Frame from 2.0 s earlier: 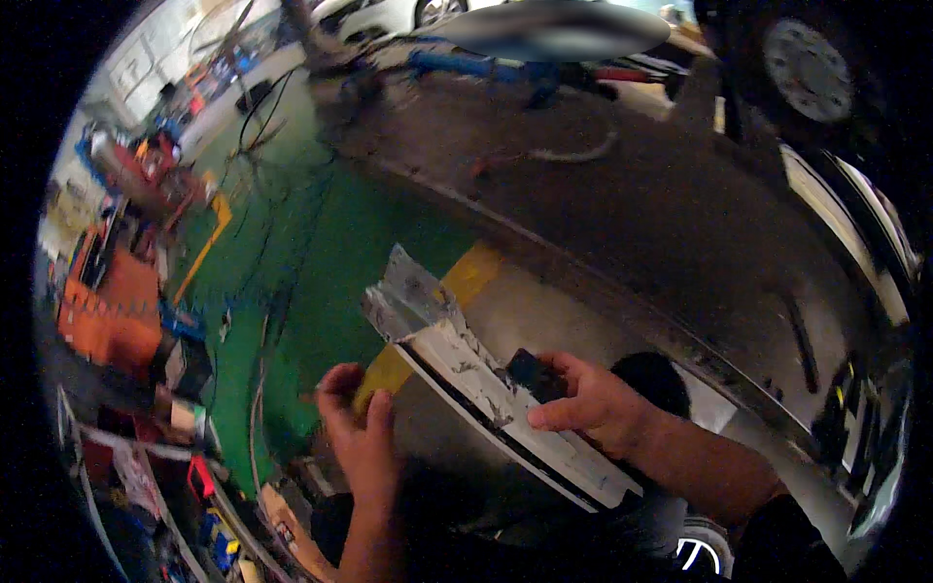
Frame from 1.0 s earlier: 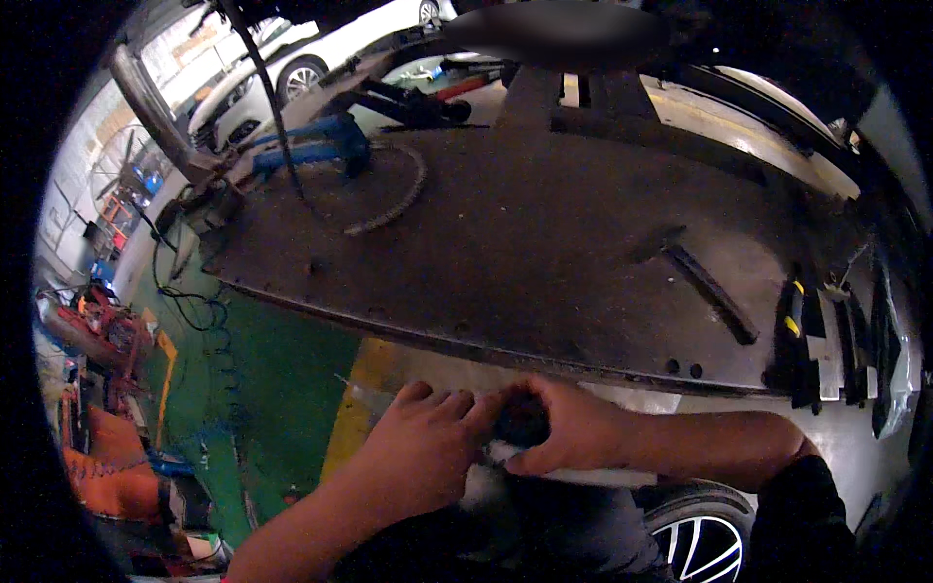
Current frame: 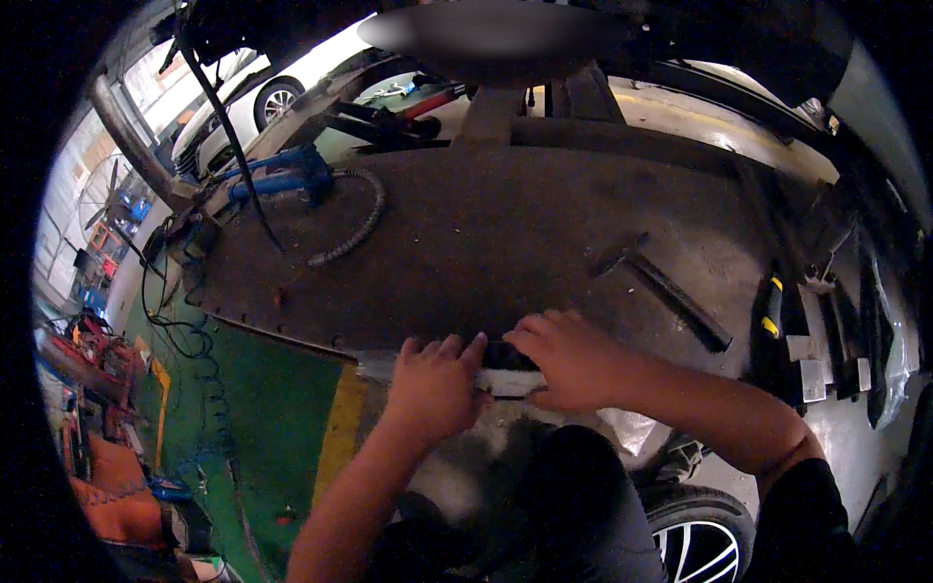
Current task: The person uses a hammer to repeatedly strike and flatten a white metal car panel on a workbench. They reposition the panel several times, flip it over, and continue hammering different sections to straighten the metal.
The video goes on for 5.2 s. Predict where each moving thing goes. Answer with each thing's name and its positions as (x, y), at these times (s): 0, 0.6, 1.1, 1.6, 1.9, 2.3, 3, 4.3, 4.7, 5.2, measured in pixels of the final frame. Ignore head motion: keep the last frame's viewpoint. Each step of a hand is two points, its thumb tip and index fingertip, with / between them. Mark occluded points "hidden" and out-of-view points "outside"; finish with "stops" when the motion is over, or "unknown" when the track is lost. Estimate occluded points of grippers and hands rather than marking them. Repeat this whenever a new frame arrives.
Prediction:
white metal car panel: (503, 383) (501, 389) (478, 382) (475, 376) (470, 373) (471, 372) (471, 376) (472, 395) (401, 423) (337, 450)
small dark metal block: (507, 356) (503, 354) (500, 353) (539, 311) stops
left hand: (481, 394)/(476, 338) (483, 398)/(488, 359) (455, 413)/(429, 386) (485, 377)/(483, 368) (489, 377)/(492, 368) (460, 371)/(461, 361) (458, 370)/(456, 361) (444, 386)/(445, 365) (367, 422)/(373, 410) (317, 440)/(337, 415)
right hand: (536, 397)/(515, 339) (528, 402)/(517, 354) (537, 399)/(522, 350) (534, 394)/(519, 346) (527, 394)/(519, 346) (528, 394)/(520, 345) (492, 382)/(489, 362) (535, 427)/(550, 388) (542, 391)/(557, 353) (517, 345)/(521, 310)

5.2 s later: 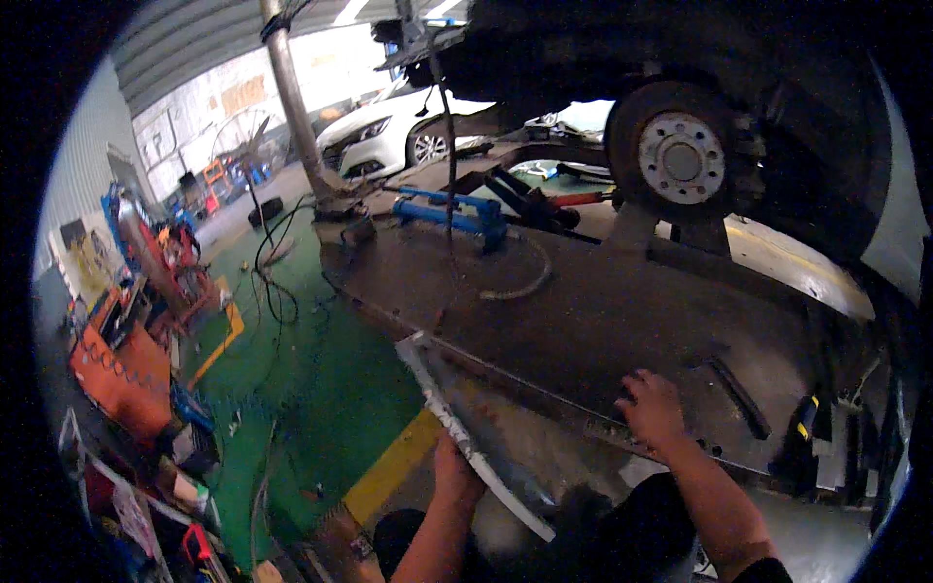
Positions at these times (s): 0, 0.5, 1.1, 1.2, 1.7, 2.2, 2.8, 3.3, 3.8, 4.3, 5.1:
white metal car panel: (464, 437) (522, 415) (547, 425) (539, 424) (537, 427) (529, 425) (561, 405) (539, 412) (494, 418) (543, 413) (604, 383)
left hand: (453, 423)/(474, 412) (545, 447)/(491, 434) (526, 439)/(537, 453) (517, 438)/(533, 452) (502, 437)/(528, 438) (494, 431)/(520, 433) (568, 464)/(543, 435) (546, 449)/(526, 428) (504, 427)/(500, 427) (552, 458)/(513, 418) (574, 483)/(544, 426)
right hand: (622, 404)/(631, 380) (546, 467)/(565, 463) (578, 451)/(584, 450) (574, 462)/(578, 455) (578, 474)/(572, 457) (583, 452)/(562, 468) (573, 470)/(576, 455) (550, 489)/(551, 464) (535, 511)/(532, 481) (556, 493)/(551, 466) (605, 449)/(594, 424)

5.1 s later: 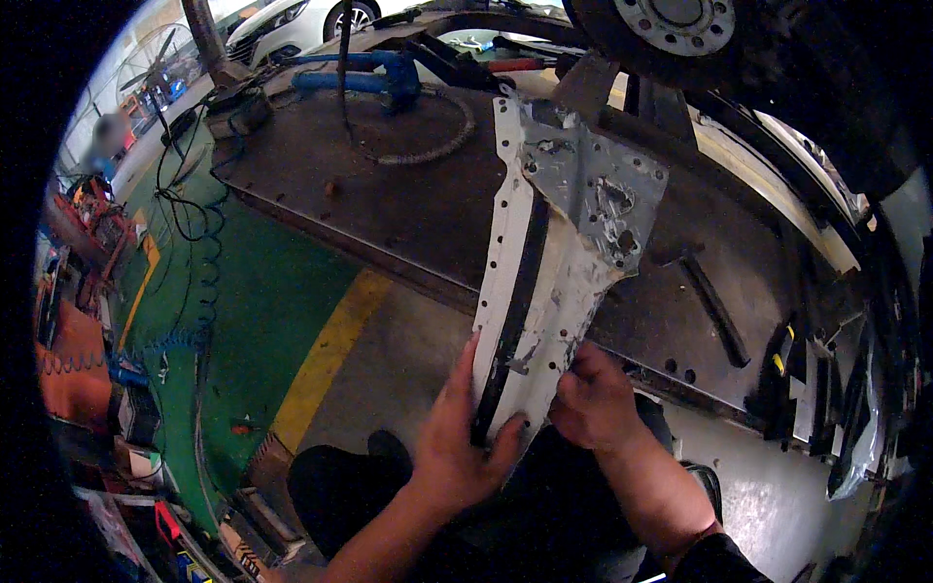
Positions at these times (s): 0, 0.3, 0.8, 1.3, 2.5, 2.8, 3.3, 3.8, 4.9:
white metal car panel: (554, 277) (560, 287) (568, 294) (583, 298) (323, 270) (362, 272) (438, 314) (481, 309) (497, 306)
small dark metal block: (614, 276) (614, 276) (614, 276) (614, 276) (614, 276) (614, 276) (614, 276) (614, 276) (590, 299)
left hand: (513, 423)/(465, 341) (515, 446)/(481, 343) (517, 457)/(491, 358) (531, 478)/(508, 365) (348, 414)/(407, 379) (359, 416)/(412, 378) (512, 364)/(474, 335) (559, 354)/(520, 343) (541, 337)/(523, 320)
right hand: (558, 378)/(539, 335) (585, 348)/(560, 318) (586, 352)/(564, 313) (613, 329)/(590, 308) (555, 429)/(536, 368) (549, 423)/(537, 370) (578, 354)/(576, 323) (617, 308)/(612, 275) (598, 340)/(591, 317)

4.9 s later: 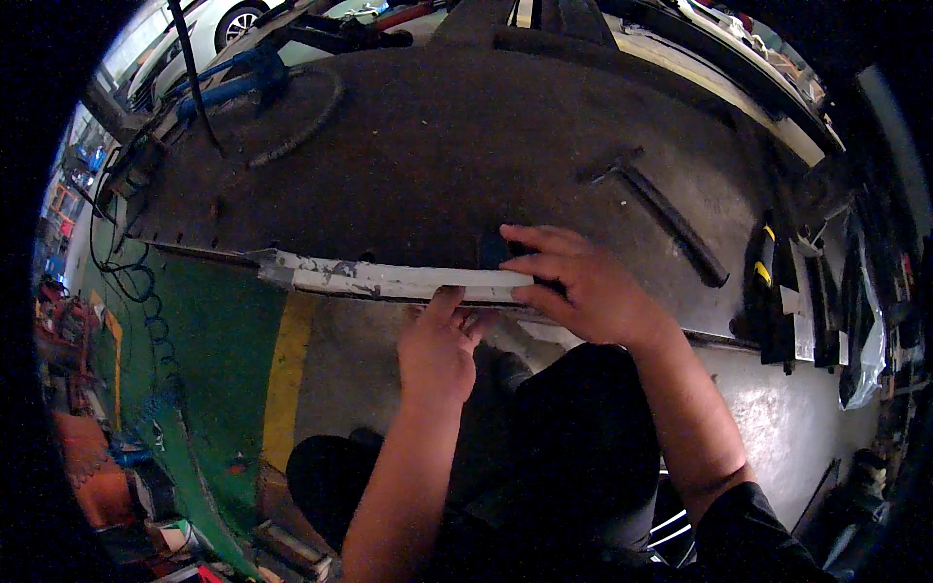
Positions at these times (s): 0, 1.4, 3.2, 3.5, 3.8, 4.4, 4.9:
white metal car panel: (401, 283) (383, 270) (388, 268) (389, 272) (388, 265) (387, 271) (386, 290)
dark-handled hammer: (671, 219) (601, 329) (630, 380) (590, 315) (583, 305) (632, 336) (679, 254)
left hand: (466, 302)/(445, 286) (475, 272)/(444, 262) (453, 273)/(445, 268) (453, 273)/(447, 272) (456, 272)/(448, 269) (462, 278)/(437, 270) (465, 304)/(431, 294)
right hand: (527, 295)/(512, 269) (625, 368)/(623, 350) (599, 374)/(604, 367) (597, 359)/(604, 355) (588, 357)/(603, 344) (617, 361)/(627, 358) (688, 296)/(703, 281)

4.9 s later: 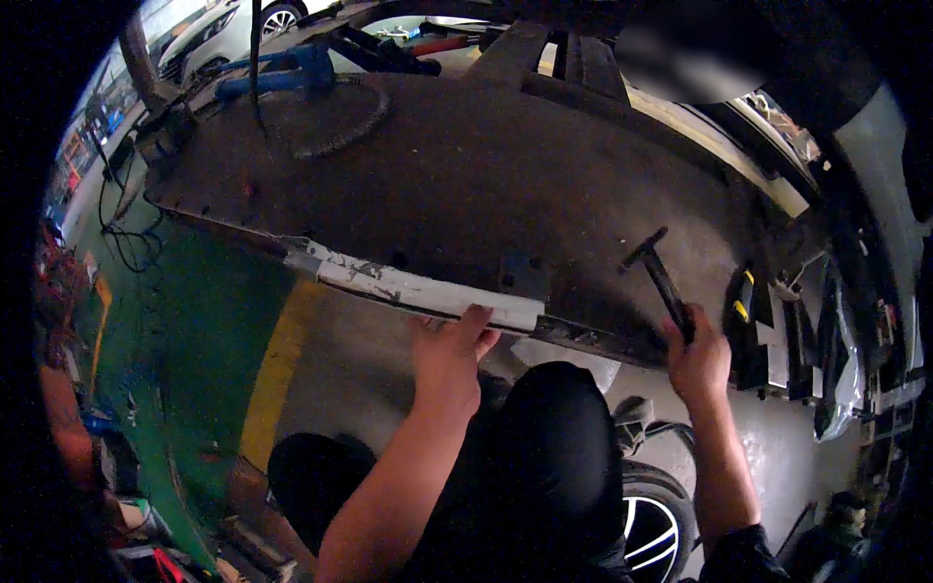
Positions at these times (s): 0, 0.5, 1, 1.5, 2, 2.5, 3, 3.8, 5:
white metal car panel: (408, 291) (323, 346) (221, 488) (227, 465) (236, 398) (372, 288) (355, 286) (411, 275) (439, 316)
dark-handled hammer: (665, 287) (644, 275) (653, 296) stops
left hand: (479, 312)/(447, 302) (393, 409)/(375, 337) (305, 468)/(349, 374) (383, 474)/(417, 406) (403, 477)/(430, 419) (382, 426)/(352, 311) (402, 372)/(314, 315) (424, 374)/(372, 318) (437, 361)/(406, 322)
right hand: (671, 323)/(685, 313) (657, 305)/(671, 290) (493, 570)/(470, 546) (499, 537)/(512, 521) (425, 539)/(426, 488) (407, 465)/(404, 416) (421, 401)/(416, 369) (477, 349)/(464, 349) (452, 433)/(437, 364)

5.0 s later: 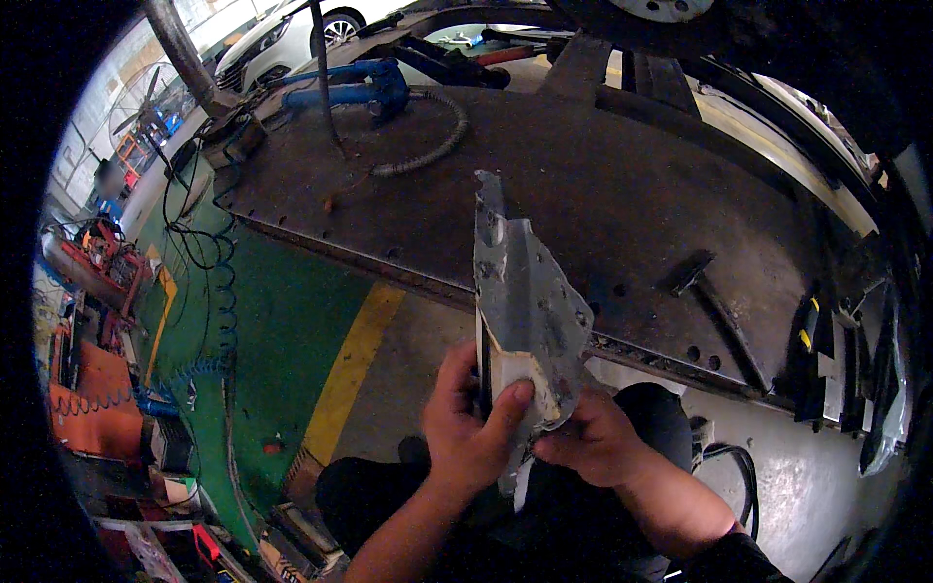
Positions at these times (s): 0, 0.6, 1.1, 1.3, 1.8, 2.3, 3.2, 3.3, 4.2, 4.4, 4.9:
white metal car panel: (525, 343) (531, 359) (536, 358) (524, 356) (506, 335) (539, 317) (548, 323) (555, 323) (554, 320) (558, 320) (574, 323)
dark-handled hammer: (726, 324) (726, 324) (726, 324) (726, 324) (726, 324) (726, 324) (726, 324) (726, 324) (726, 324) (726, 324) (726, 298)
small dark metal block: (606, 297) (606, 297) (606, 297) (606, 297) (606, 297) (606, 297) (611, 297) (612, 295) (536, 268) stops
left hand: (521, 386)/(492, 346) (526, 390)/(506, 357) (527, 387)/(491, 350) (524, 384)/(484, 344) (482, 317)/(481, 324) (496, 289)/(506, 295) (500, 301)/(514, 304) (508, 304)/(519, 304) (517, 313)/(526, 309) (518, 313)/(527, 309) (533, 318)/(532, 329)
right hand: (528, 453)/(519, 387) (538, 449)/(526, 380) (530, 461)/(527, 382) (527, 453)/(531, 378) (564, 397)/(565, 356) (595, 343)/(585, 318) (612, 318)/(616, 279) (617, 309)/(617, 268) (535, 286)/(514, 260) (542, 283)/(522, 257) (726, 311)/(741, 288)

